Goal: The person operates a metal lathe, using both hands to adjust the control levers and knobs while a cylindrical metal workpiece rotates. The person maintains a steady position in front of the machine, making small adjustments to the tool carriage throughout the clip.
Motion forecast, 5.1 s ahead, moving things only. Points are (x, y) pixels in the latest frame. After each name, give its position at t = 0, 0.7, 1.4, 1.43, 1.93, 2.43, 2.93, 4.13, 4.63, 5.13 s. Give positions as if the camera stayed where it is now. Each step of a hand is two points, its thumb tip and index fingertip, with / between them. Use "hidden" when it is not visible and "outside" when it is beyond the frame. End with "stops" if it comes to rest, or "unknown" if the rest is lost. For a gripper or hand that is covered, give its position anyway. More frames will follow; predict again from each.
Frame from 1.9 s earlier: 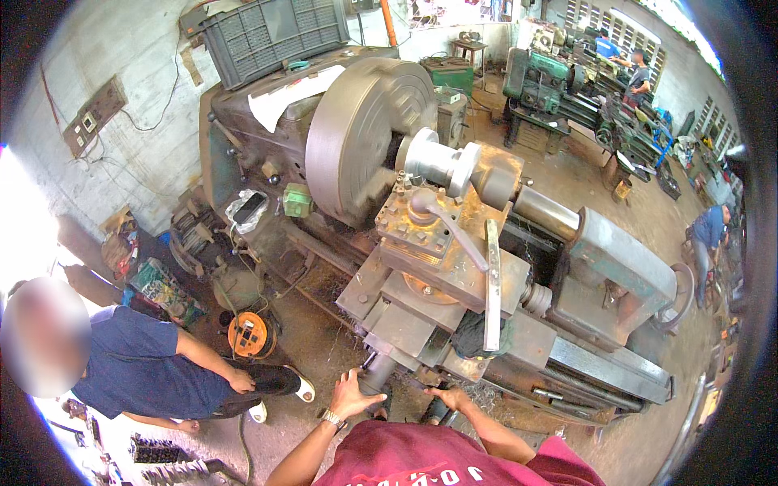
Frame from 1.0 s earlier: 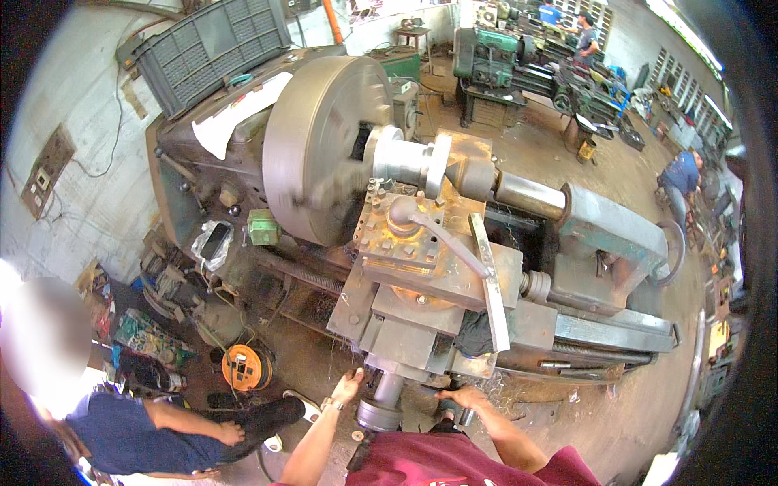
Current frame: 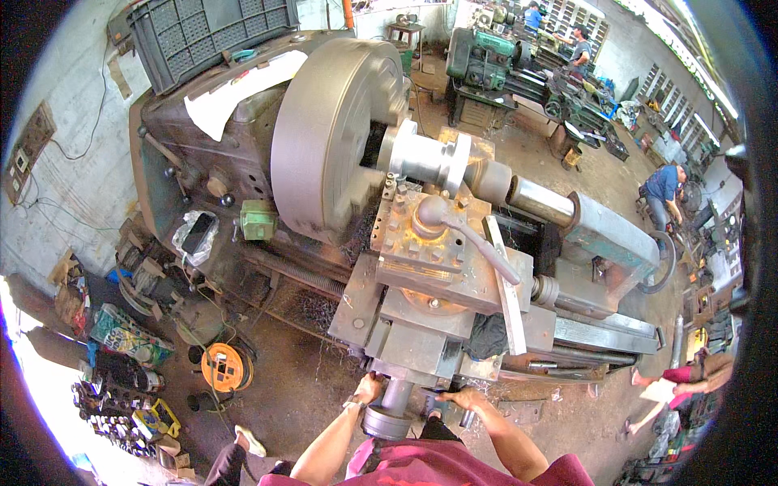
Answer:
small black-knobbed feed lever: (373, 377) (373, 376) (374, 380) (374, 380) (394, 362) hidden hidden (370, 388) stops
left hand: (380, 373)/(379, 376) (381, 371)/(379, 376) (380, 373)/(380, 379) (380, 373)/(380, 378) (400, 365)/(398, 374) (380, 413)/(364, 414) (383, 439)/(372, 438) (379, 446)/(363, 450) (373, 449)/(361, 454) (369, 450)/(359, 455)
right hand: (434, 401)/(453, 395) (434, 400)/(451, 394) (432, 403)/(449, 394) (432, 403)/(449, 394) (466, 392)/(468, 390) (419, 374)/(422, 374) (435, 376)/(437, 376) (443, 392)/(455, 395) (472, 401)/(473, 397) (468, 397)/(463, 398)

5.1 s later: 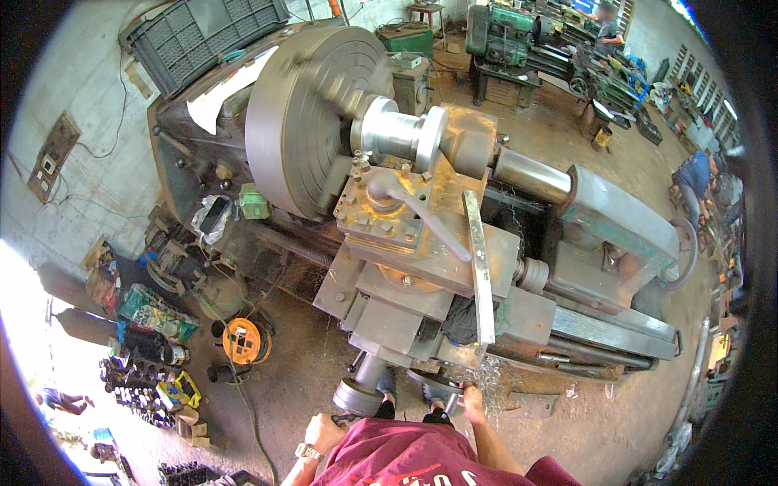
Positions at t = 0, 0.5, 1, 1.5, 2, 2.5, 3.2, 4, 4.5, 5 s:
left hand: (346, 424)/(338, 428) (345, 424)/(336, 428) (362, 432)/(348, 436) (364, 433)/(349, 438) (344, 412)/(337, 412) (334, 413)/(327, 413) (377, 407)/(372, 404) (365, 413)/(361, 412) (379, 436)/(375, 435) (380, 429)/(375, 430)
right hand: (465, 384)/(460, 385) (462, 385)/(458, 387) (462, 382)/(458, 383) (464, 383)/(456, 387) (463, 383)/(457, 388) (469, 386)/(462, 385) (438, 404)/(441, 402) (439, 409)/(437, 408) (471, 399)/(473, 381) (443, 395)/(449, 390)

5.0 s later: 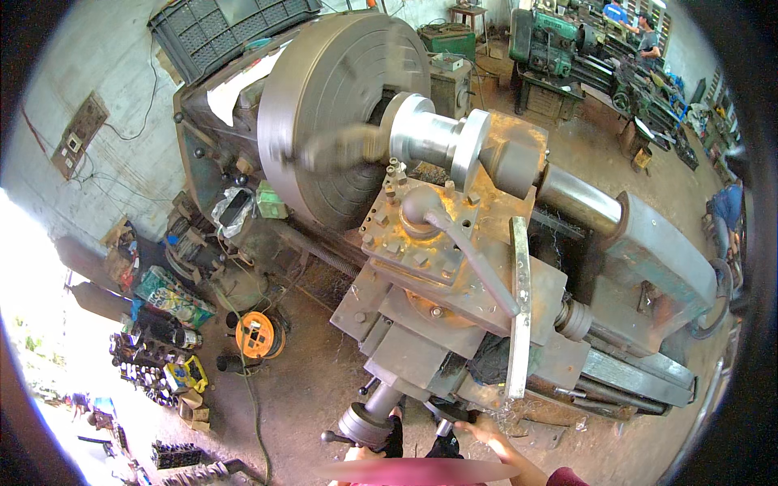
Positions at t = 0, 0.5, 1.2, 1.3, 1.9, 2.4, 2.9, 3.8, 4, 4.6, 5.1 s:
left hand: (383, 449)/(378, 449) (349, 432)/(343, 433) (376, 462)/(365, 460) (377, 461)/(366, 459) (390, 453)/(378, 445) (397, 446)/(384, 436) (397, 444)/(383, 431) (401, 439)/(389, 426) stops
right hand: (454, 425)/(461, 418) (476, 428)/(471, 411) (445, 415)/(461, 419) (449, 420)/(461, 420) (447, 418)/(461, 412) (444, 415)/(461, 414) (453, 420)/(464, 425) (446, 417)/(454, 410) stops

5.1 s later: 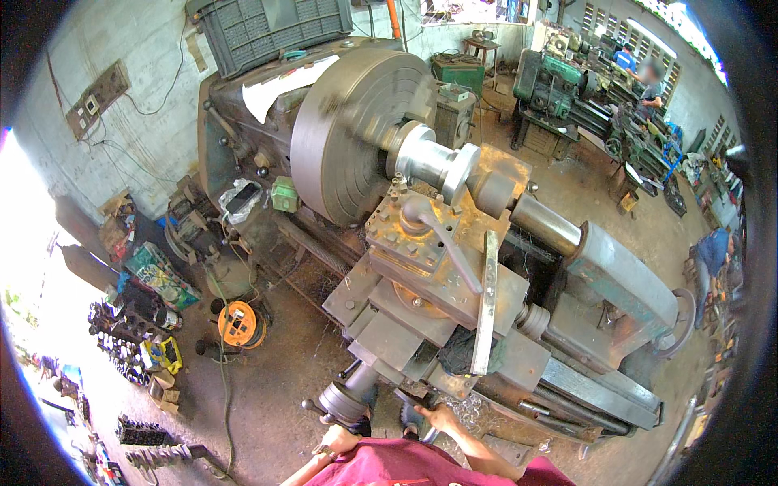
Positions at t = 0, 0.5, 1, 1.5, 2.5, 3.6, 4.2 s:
carriage handwheel with metal handle: (417, 402) (418, 403) (418, 402) (419, 403) (418, 401) (419, 403) (436, 405)
left hand: (373, 430)/(365, 408) (366, 424)/(360, 418) (367, 432)/(362, 419) (367, 436)/(359, 424) (369, 438)/(357, 430) (372, 439)/(363, 438) (343, 439)/(340, 432)
right hand: (415, 407)/(428, 414) (415, 407)/(432, 417) (414, 405)/(433, 414) (414, 405)/(436, 412) (410, 403)/(435, 409) (412, 402)/(438, 408) (430, 399)/(447, 412)

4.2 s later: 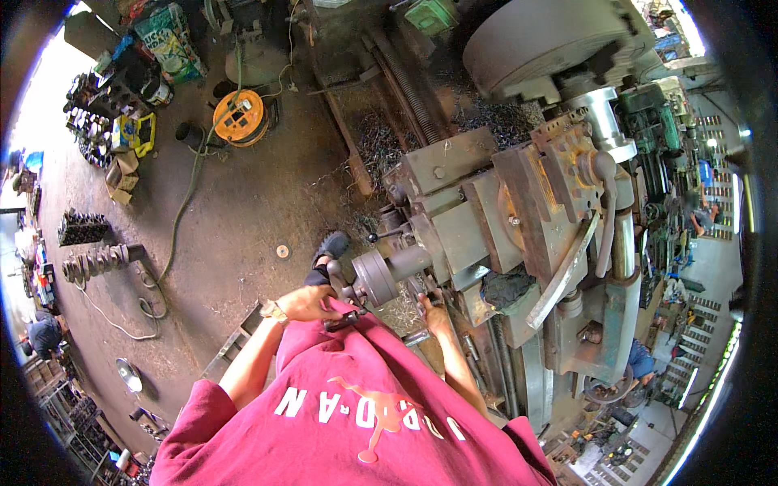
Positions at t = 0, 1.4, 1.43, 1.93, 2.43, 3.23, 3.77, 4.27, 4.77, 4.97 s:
small black-knobbed feed lever: (383, 234) (383, 236) (384, 235) (384, 233) (385, 231) (406, 244) stops
left hand: (340, 313)/(332, 300) (376, 246)/(370, 246) (376, 246)/(369, 246) (371, 246)/(373, 241) (365, 243)/(368, 236) (351, 228)/(349, 224) (381, 275)/(380, 234) (388, 268)/(379, 237) stops
right hand: (420, 296)/(424, 314) (414, 292)/(429, 296) (414, 292)/(428, 296) (406, 294)/(419, 296) (403, 287)/(415, 293) (401, 282)/(409, 284) (415, 310)/(418, 302) (410, 307)/(410, 303) stops

